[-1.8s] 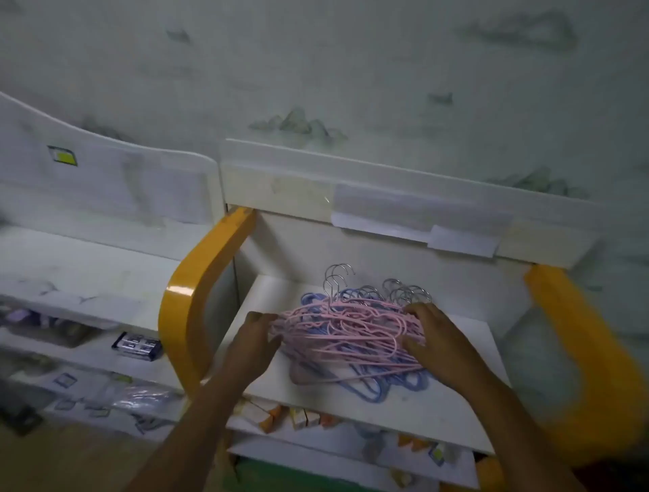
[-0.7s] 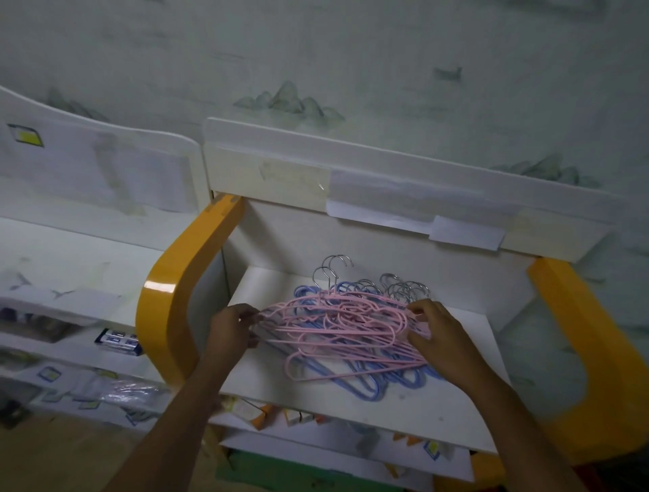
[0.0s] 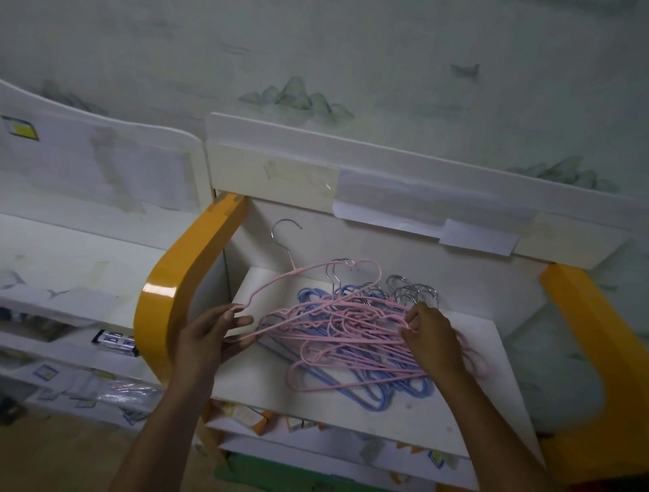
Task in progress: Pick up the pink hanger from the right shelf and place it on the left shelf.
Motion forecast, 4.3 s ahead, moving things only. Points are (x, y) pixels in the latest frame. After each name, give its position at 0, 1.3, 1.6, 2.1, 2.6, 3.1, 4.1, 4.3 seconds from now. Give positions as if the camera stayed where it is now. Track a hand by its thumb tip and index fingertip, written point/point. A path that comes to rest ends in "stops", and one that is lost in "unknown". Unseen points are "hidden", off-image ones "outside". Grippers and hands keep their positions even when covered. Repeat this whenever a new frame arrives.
pink hanger: (302, 296) (314, 354) outside hidden hidden hidden outside outside
pink hanger: (350, 323) (374, 351) (305, 396) (70, 457) outside outside outside outside
left hand: (232, 316)/(243, 308) (170, 369)/(196, 350) outside unknown
right hand: (402, 331)/(408, 323) (465, 361)/(458, 351) (432, 388)/(422, 379) (240, 409)/(217, 412) outside outside outside outside

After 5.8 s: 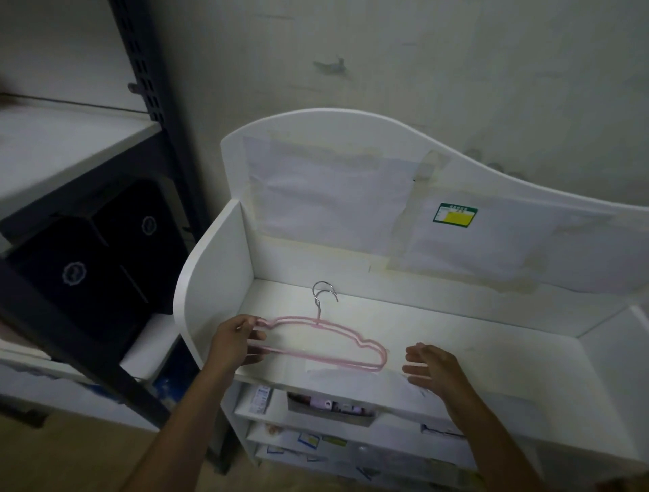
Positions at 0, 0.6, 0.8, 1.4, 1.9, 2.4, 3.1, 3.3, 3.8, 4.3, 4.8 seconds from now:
left hand: (250, 320)/(266, 327) (247, 339)/(260, 326) (247, 336)/(260, 323) (242, 330)/(256, 320) (251, 326)/(258, 316) (351, 336)/(350, 314) outside outside outside outside outside
right hand: (418, 348)/(407, 354) (387, 351)/(387, 346) (378, 351)/(377, 341) (374, 348)/(371, 343) (376, 344)/(375, 338) (482, 363)/(488, 343) outside outside outside outside outside

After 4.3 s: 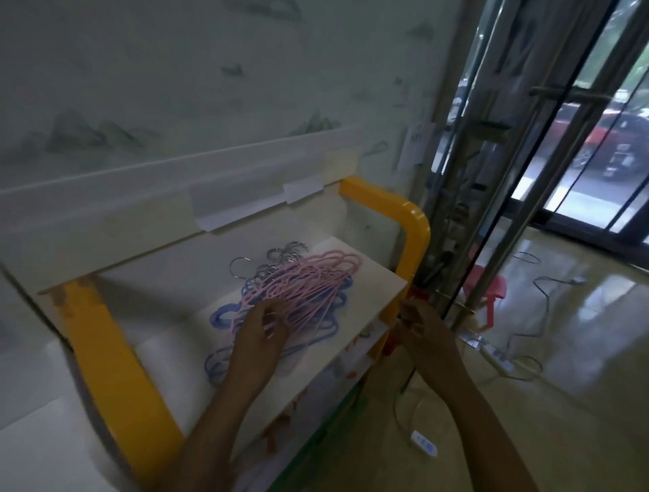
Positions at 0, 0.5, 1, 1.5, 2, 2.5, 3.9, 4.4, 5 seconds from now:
pink hanger: hidden hidden (276, 307) (274, 297) (281, 264) (302, 248) (310, 261) outside hidden
pink hanger: hidden hidden hidden hidden hidden (306, 276) (309, 278) (263, 431) outside
left hand: (286, 325)/(287, 307) (248, 313)/(240, 301) (236, 369)/(224, 356) (220, 337)/(224, 340) (219, 303)/(228, 298) (250, 289)/(255, 284) (253, 337)/(249, 326) outside unknown
right hand: (390, 322)/(394, 304) (339, 270)/(336, 256) (311, 290)/(304, 274) (317, 274)/(311, 261) (327, 250)/(323, 240) (338, 251)/(334, 247) (339, 242)/(339, 242) (311, 334)/(310, 335) outside

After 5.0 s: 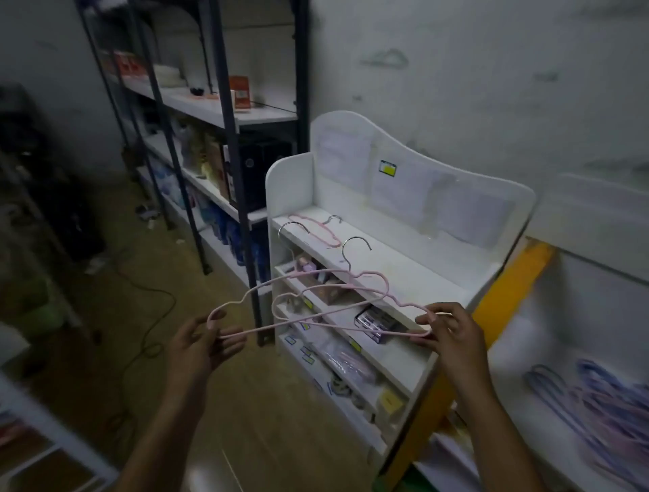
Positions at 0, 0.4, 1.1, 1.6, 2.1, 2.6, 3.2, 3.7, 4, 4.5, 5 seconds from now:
pink hanger: (299, 300) (280, 236) (308, 197) (305, 177) (304, 189) (308, 201) (313, 218) (313, 223) stops
pink hanger: (351, 311) (319, 253) (341, 220) (327, 198) (312, 214) (309, 213) (312, 222) stops
left hand: (213, 321)/(227, 313) (209, 255)/(221, 250) (259, 207)/(268, 205) (267, 181)/(274, 182) (272, 190)/(278, 190) (282, 197)/(287, 197) (286, 210)/(292, 209) (291, 216)/(298, 213) stops
right hand: (430, 314)/(428, 312) (377, 249)/(375, 249) (385, 218)/(384, 218) (363, 201)/(362, 202) (342, 230)/(341, 229) (348, 233)/(343, 238) (340, 234)/(345, 233) (340, 240)/(339, 238) stops

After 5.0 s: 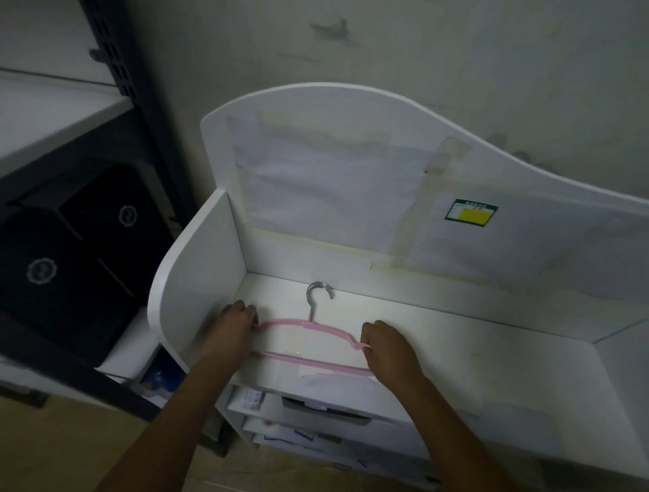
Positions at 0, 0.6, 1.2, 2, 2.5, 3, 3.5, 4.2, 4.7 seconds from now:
left hand: (245, 334)/(255, 322) (384, 379)/(381, 349) outside outside outside outside outside outside outside
right hand: (368, 347)/(366, 348) (517, 399)/(521, 378) outside outside outside outside outside outside outside

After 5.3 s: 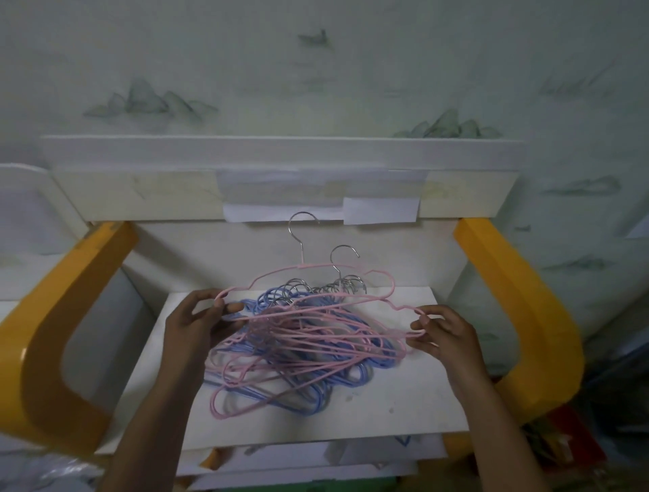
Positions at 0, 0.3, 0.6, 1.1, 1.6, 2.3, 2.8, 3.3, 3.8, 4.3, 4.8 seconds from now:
pink hanger: (306, 291) (272, 296) (161, 352) outside hidden outside outside outside outside outside outside
pink hanger: (343, 318) (321, 320) (258, 350) outside outside outside outside outside outside outside outside
left hand: (221, 299)/(227, 296) (180, 310)/(188, 304) (63, 371)/(73, 361) outside unknown
right hand: (420, 318)/(418, 315) (403, 315)/(398, 311) (344, 339)/(341, 334) (113, 491)/(106, 477) outside outside outside outside outside outside outside

